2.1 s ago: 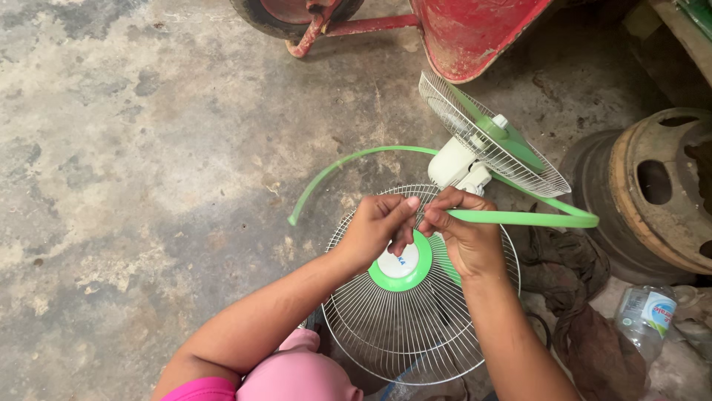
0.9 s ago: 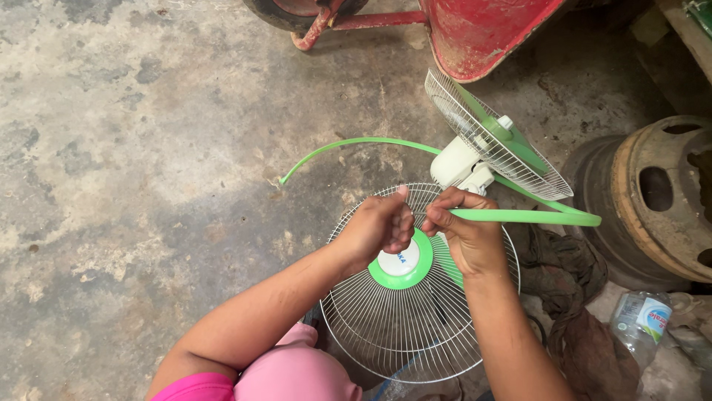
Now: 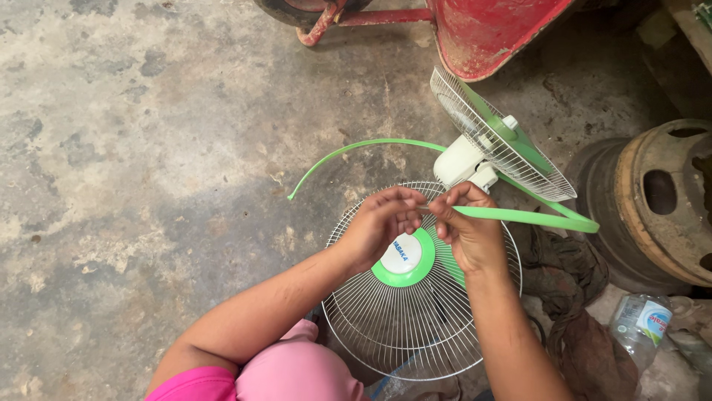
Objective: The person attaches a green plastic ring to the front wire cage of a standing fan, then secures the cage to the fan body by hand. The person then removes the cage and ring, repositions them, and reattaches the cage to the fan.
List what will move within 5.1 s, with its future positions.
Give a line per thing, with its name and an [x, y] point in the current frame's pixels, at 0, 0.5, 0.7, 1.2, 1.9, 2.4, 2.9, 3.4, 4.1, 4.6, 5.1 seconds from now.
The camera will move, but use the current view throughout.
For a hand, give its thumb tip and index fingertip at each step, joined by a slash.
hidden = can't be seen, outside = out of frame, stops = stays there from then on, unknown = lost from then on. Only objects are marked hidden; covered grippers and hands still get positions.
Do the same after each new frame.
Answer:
green plastic ring: [507, 179] [502, 179] [500, 178] [435, 147] [435, 130] [509, 170] [525, 173] [473, 117] stops
front wire cage with green hub: [404, 262] [404, 262] [404, 262] [404, 262] [404, 262] [404, 262] [400, 251] [407, 244] [269, 80] [304, 69] [410, 151]
green and white fan body: [478, 172] [478, 172] [478, 172] [478, 172] [478, 172] [478, 172] [478, 172] [478, 172] [489, 174] [471, 244] [456, 270]
left hand: [410, 203]/[424, 199] [417, 213]/[419, 203] [415, 207]/[418, 202] [385, 188]/[389, 187] [277, 244]/[277, 229] [309, 177]/[305, 171] [326, 236]/[309, 250] [317, 224]/[333, 242] [116, 169]/[132, 187] [145, 174]/[159, 183] [318, 212]/[329, 213]
right hand: [436, 201]/[450, 200] [448, 196]/[448, 196] [446, 195]/[444, 194] [411, 230]/[412, 222] [492, 184]/[484, 187] [606, 176]/[609, 192] [586, 190]/[579, 193] [509, 218]/[503, 220] [465, 192]/[486, 187] [467, 257]/[482, 233] [448, 276]/[464, 254]

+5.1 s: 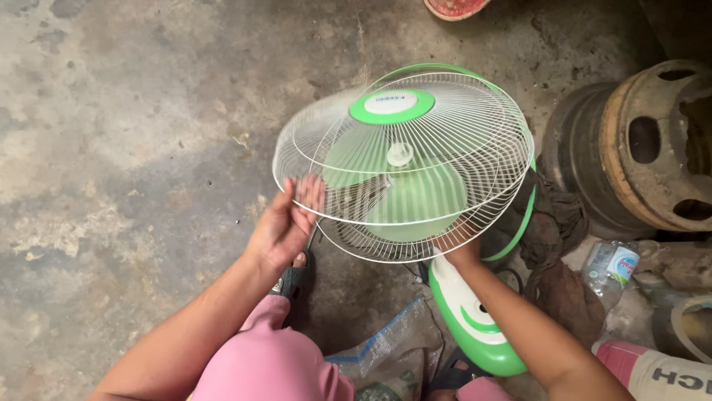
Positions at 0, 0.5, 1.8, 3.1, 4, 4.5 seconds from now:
green plastic ring: [456, 68] [461, 69] [397, 15] [253, 128] [251, 144] [257, 156]
front wire cage with green hub: [393, 114] [380, 147] [388, 145] [377, 153] [368, 148] [371, 141]
green and white fan body: [436, 234] [409, 246] stops
left hand: [286, 180]/[299, 181] [309, 213]/[337, 239] [331, 212]/[338, 237] [348, 245]/[304, 211] [343, 235]/[314, 220] [340, 249]/[317, 212]
right hand: [427, 237]/[444, 215] [529, 189]/[522, 181] outside/[669, 177] [523, 108]/[503, 116] [517, 86]/[510, 84] [502, 132]/[513, 117]

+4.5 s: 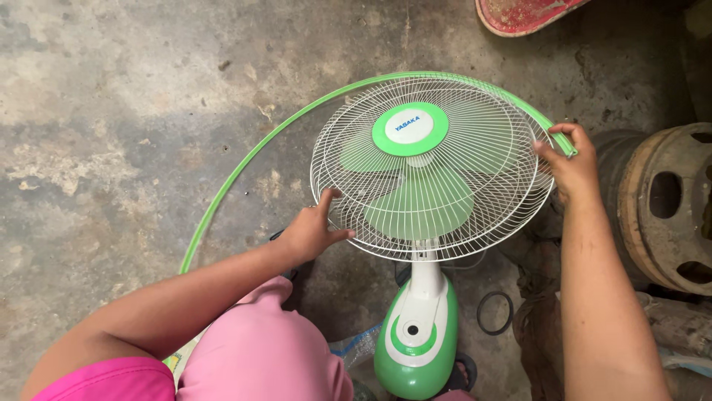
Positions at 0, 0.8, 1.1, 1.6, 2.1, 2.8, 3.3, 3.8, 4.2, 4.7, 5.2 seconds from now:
green plastic ring: [284, 125] [297, 119] [308, 126] [325, 113] [319, 112] [323, 113] [331, 117] [337, 115] [338, 114] [344, 112] [349, 111]
left hand: [353, 237]/[335, 194] [231, 206]/[228, 190] [264, 206]/[269, 191] [270, 192]/[275, 186] [262, 209]/[264, 186] [266, 205]/[277, 180] [288, 207]/[294, 187] [285, 210]/[293, 195] [273, 220]/[280, 212] [282, 217]/[291, 207] [288, 218]/[294, 212]
right hand: [536, 147]/[551, 134] [546, 147]/[552, 134] [584, 136]/[577, 132] [589, 147]/[583, 141] [603, 171]/[594, 166] [587, 174]/[580, 166] [591, 181]/[588, 173] [599, 189]/[592, 185] [607, 196]/[601, 189] [597, 183]/[590, 173] [598, 206]/[594, 193]

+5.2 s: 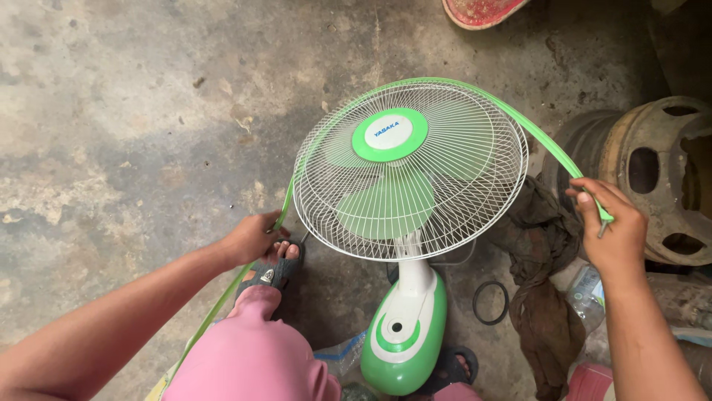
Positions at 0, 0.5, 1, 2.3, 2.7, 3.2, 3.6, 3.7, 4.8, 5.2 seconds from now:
green plastic ring: [328, 123] [346, 115] [349, 109] [346, 108] [339, 104] [340, 108] [340, 107] [340, 107] [346, 98] [345, 100]
left hand: [281, 233]/[286, 226] [293, 222]/[301, 223] [301, 222]/[302, 223] [303, 221]/[313, 220] [297, 227]/[307, 220] [285, 226]/[279, 205] [285, 223]/[288, 203] [291, 225]/[291, 200] [294, 231]/[300, 223] [284, 224]/[285, 209]
right hand: [580, 193]/[574, 180] [554, 199]/[549, 186] [561, 197]/[553, 184] [500, 211]/[506, 187] [497, 212]/[503, 187] [496, 213]/[503, 188] [496, 212]/[503, 189] [497, 212]/[504, 189] [499, 213]/[505, 191] [503, 210]/[507, 189]

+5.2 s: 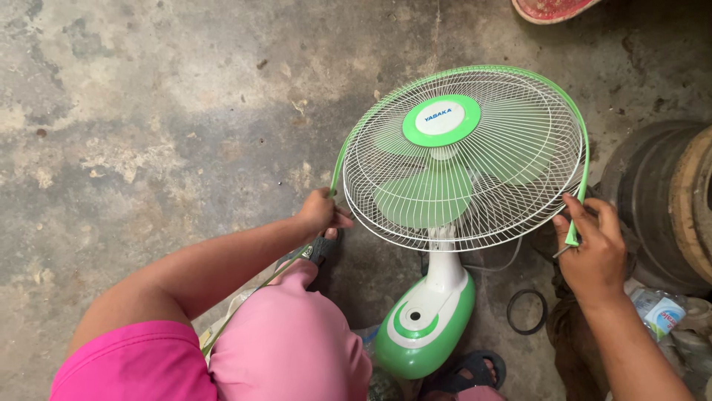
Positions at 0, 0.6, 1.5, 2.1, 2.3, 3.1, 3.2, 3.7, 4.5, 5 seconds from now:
green plastic ring: [400, 89] [410, 80] [458, 65] [518, 84] [522, 85] [510, 84] [513, 84] [513, 82] [507, 86] [492, 84]
front wire cage with green hub: [443, 125] [441, 125] [450, 118] [493, 107] [493, 108] [467, 109] [469, 110] [461, 112] [460, 115] [467, 114]
green and white fan body: [442, 236] [440, 235] [450, 233] [453, 233] [455, 234] [435, 215] [437, 215] [433, 214] [433, 215] [437, 219]
left hand: [327, 206]/[329, 192] [337, 203]/[346, 200] [343, 185]/[342, 178] [359, 152]/[361, 146] [353, 169]/[352, 144] [350, 172]/[349, 153] [350, 173]/[348, 150] [350, 171]/[345, 152] [349, 175]/[344, 154] [356, 162]/[346, 153]
right hand: [556, 217]/[564, 196] [548, 224]/[544, 199] [573, 216]/[573, 206] [592, 240]/[592, 225] [589, 239]/[590, 224] [648, 234]/[651, 217] [655, 234]/[656, 217] [610, 238]/[612, 225] [557, 243]/[570, 230] [527, 239]/[530, 219]

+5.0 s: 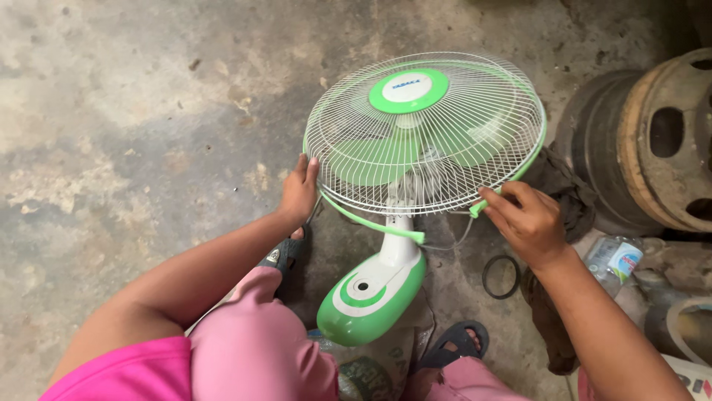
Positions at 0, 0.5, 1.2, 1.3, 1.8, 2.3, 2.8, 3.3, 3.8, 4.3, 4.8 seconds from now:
green plastic ring: [428, 62] [425, 70] [427, 67] [427, 68] [425, 72] [431, 82] [438, 61] [451, 59] [444, 66] stops
front wire cage with green hub: [411, 96] [415, 102] [418, 99] [419, 100] [420, 105] [433, 94] [425, 93] stops
left hand: [314, 161]/[304, 154] [306, 140]/[312, 144] [310, 141]/[313, 142] [311, 145]/[317, 145] [310, 152]/[317, 149] [337, 153]/[321, 142] [329, 158]/[327, 143] [329, 160]/[321, 144] [344, 176]/[331, 162] [346, 188]/[330, 171] [346, 186]/[329, 170]
right hand: [485, 208]/[484, 188] [453, 225]/[446, 208] [442, 217]/[433, 204] [440, 216]/[431, 205] [416, 233]/[407, 222] [417, 233]/[410, 216] [486, 225]/[480, 217] [498, 228]/[491, 216] [494, 231]/[488, 219] [516, 223]/[504, 213] [517, 226]/[507, 217]

